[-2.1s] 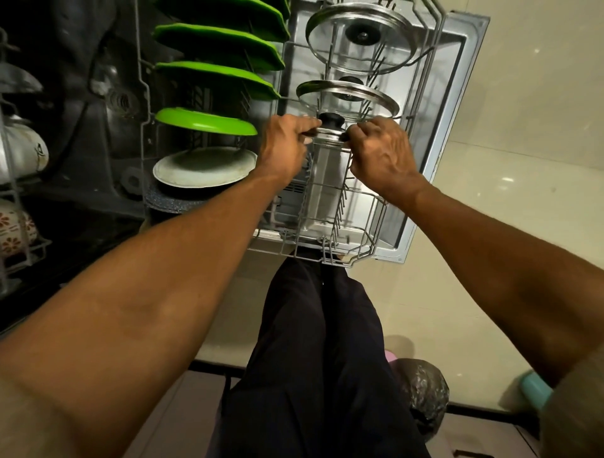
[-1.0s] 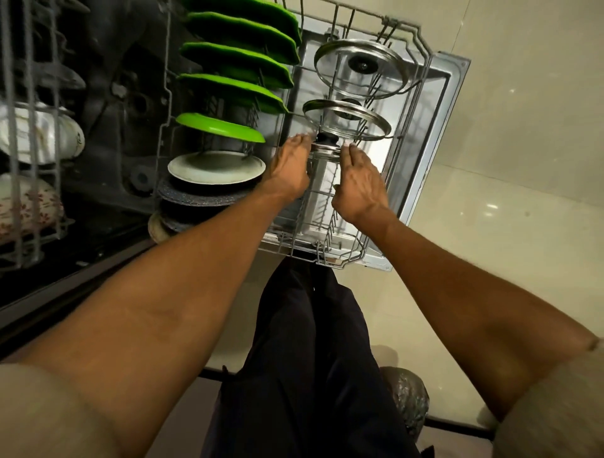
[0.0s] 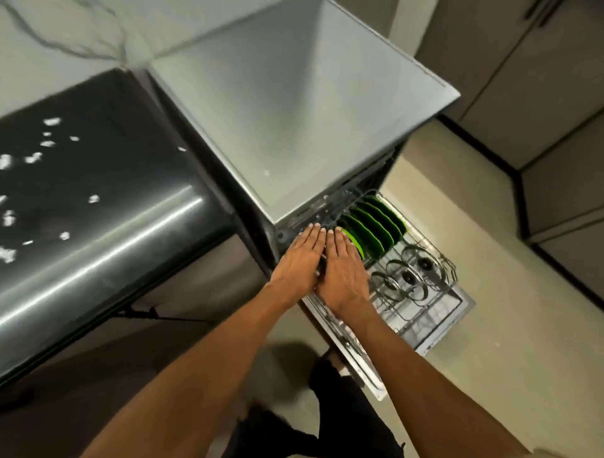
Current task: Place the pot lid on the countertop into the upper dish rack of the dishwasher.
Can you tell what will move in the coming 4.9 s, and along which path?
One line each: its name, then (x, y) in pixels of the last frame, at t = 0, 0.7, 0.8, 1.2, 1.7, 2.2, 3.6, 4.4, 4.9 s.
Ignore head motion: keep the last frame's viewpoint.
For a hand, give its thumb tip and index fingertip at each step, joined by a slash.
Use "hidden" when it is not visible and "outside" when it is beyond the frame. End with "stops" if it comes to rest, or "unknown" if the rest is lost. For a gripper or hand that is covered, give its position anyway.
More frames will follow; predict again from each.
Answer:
small glass pot lid with black knob: hidden outside outside outside outside outside outside (46, 285) (280, 318)
left hand: (314, 260)/(323, 225) (10, 316)/outside outside outside outside outside outside outside (241, 311)/(269, 301)
right hand: (317, 265)/(333, 227) (32, 313)/outside outside outside outside outside outside (40, 310)/(27, 279) (288, 357)/(293, 324)

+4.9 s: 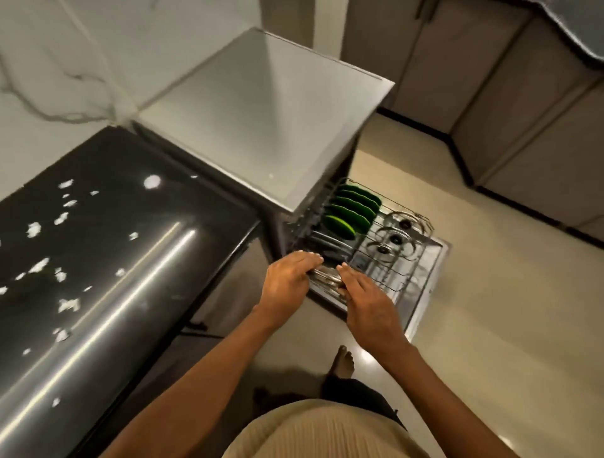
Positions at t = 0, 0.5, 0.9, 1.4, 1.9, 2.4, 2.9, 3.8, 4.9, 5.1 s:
small glass pot lid with black knob: (327, 273) (406, 268) (406, 258) (397, 256) (383, 267) (376, 271) (374, 274) (375, 275) (380, 263) (380, 265)
left hand: (301, 270)/(318, 258) (387, 262)/(401, 255) (396, 251)/(403, 249) (386, 249)/(394, 249) (368, 258)/(378, 258) (363, 265)/(370, 262) (362, 264)/(367, 265) (356, 270)/(367, 265) (366, 254)/(374, 254) (370, 256)/(373, 259)
right hand: (345, 294)/(341, 268) (430, 296)/(421, 268) (428, 275)/(419, 257) (418, 268)/(408, 255) (401, 277)/(393, 267) (390, 281)/(388, 265) (387, 281)/(384, 270) (388, 282)/(387, 273) (393, 266)/(391, 262) (395, 270)/(390, 266)

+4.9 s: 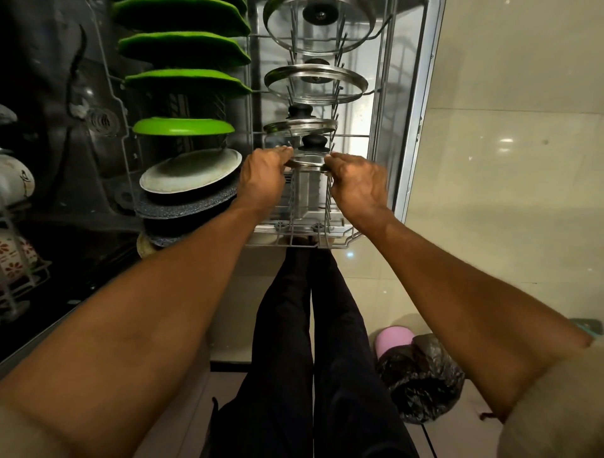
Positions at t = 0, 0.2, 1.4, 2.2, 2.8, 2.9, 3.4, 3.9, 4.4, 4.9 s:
small steel-rimmed glass lid with black knob: (300, 125) (300, 125) (300, 124) (311, 130) (311, 115) (312, 114) (313, 123) stops
left hand: (272, 165)/(289, 150) (281, 164)/(292, 161) (271, 130)/(273, 116) (278, 136)/(291, 120) (287, 137)/(279, 107) (283, 139)/(277, 107) (286, 187)/(271, 139) (323, 226)/(306, 178) (370, 226)/(344, 185) (397, 179)/(395, 177)
right hand: (333, 170)/(325, 160) (340, 169)/(329, 162) (333, 126)/(324, 123) (337, 133)/(329, 122) (350, 140)/(338, 107) (343, 149)/(341, 102) (331, 181)/(333, 124) (360, 204)/(350, 156) (390, 197)/(367, 154) (405, 148)/(401, 152)

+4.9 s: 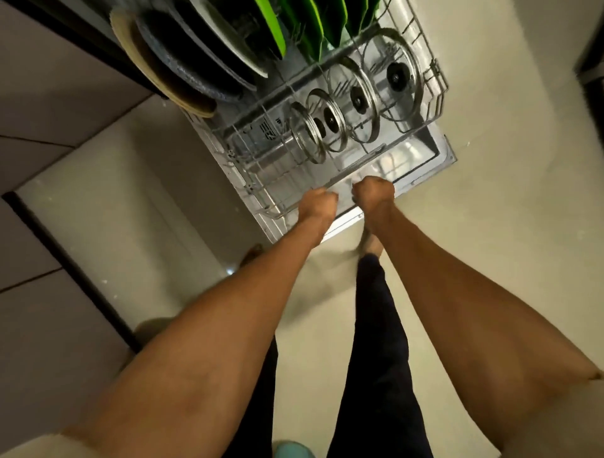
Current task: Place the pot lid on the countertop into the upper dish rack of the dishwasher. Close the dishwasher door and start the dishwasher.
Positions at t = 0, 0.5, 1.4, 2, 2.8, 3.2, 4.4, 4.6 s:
wire dish rack with plates and lids: (288, 85) (296, 80) outside outside outside outside stops
stainless steel dishwasher door: (316, 128) (316, 128) (316, 128) (316, 128) (316, 128) (316, 128) (318, 135) (322, 139)
left hand: (333, 197)/(332, 199) (314, 176)/(323, 174) (264, 52)/(265, 42) outside outside (269, 68)/(246, 36) (326, 243)/(325, 239) (329, 245)/(326, 240)
right hand: (357, 188)/(353, 185) (379, 140)/(365, 143) (307, 1)/(299, 15) outside outside (280, 29)/(277, 13) (383, 207)/(384, 203) (385, 208)/(379, 201)

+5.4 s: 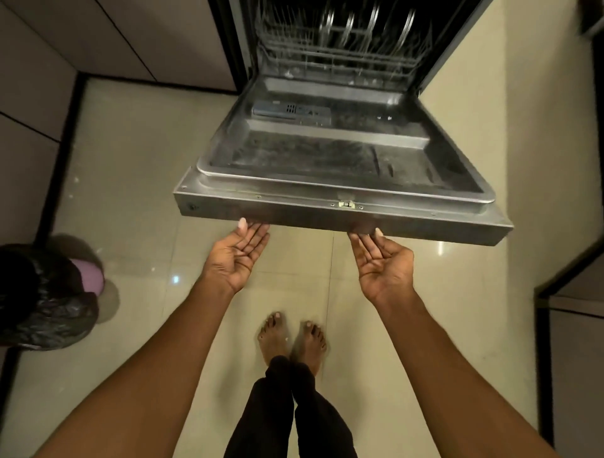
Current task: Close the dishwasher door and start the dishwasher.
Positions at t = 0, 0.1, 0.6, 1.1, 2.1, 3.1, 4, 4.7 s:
stainless steel dishwasher door: (340, 156) (346, 137) outside outside outside outside stops
left hand: (246, 225)/(259, 223) (243, 199)/(254, 198) outside/(236, 18) outside outside outside unknown
right hand: (368, 240)/(366, 231) (377, 211)/(374, 205) outside/(442, 17) outside outside outside unknown

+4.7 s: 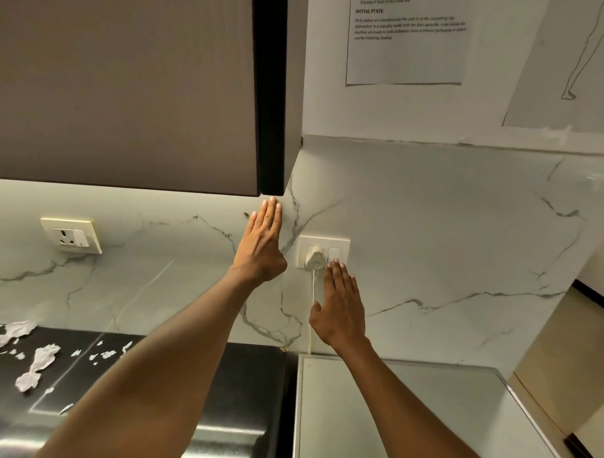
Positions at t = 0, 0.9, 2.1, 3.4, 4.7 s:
left hand: (279, 254)/(277, 203) (275, 267)/(274, 214) outside/(292, 456) outside outside
right hand: (311, 297)/(327, 260) (312, 308)/(334, 266) outside outside outside

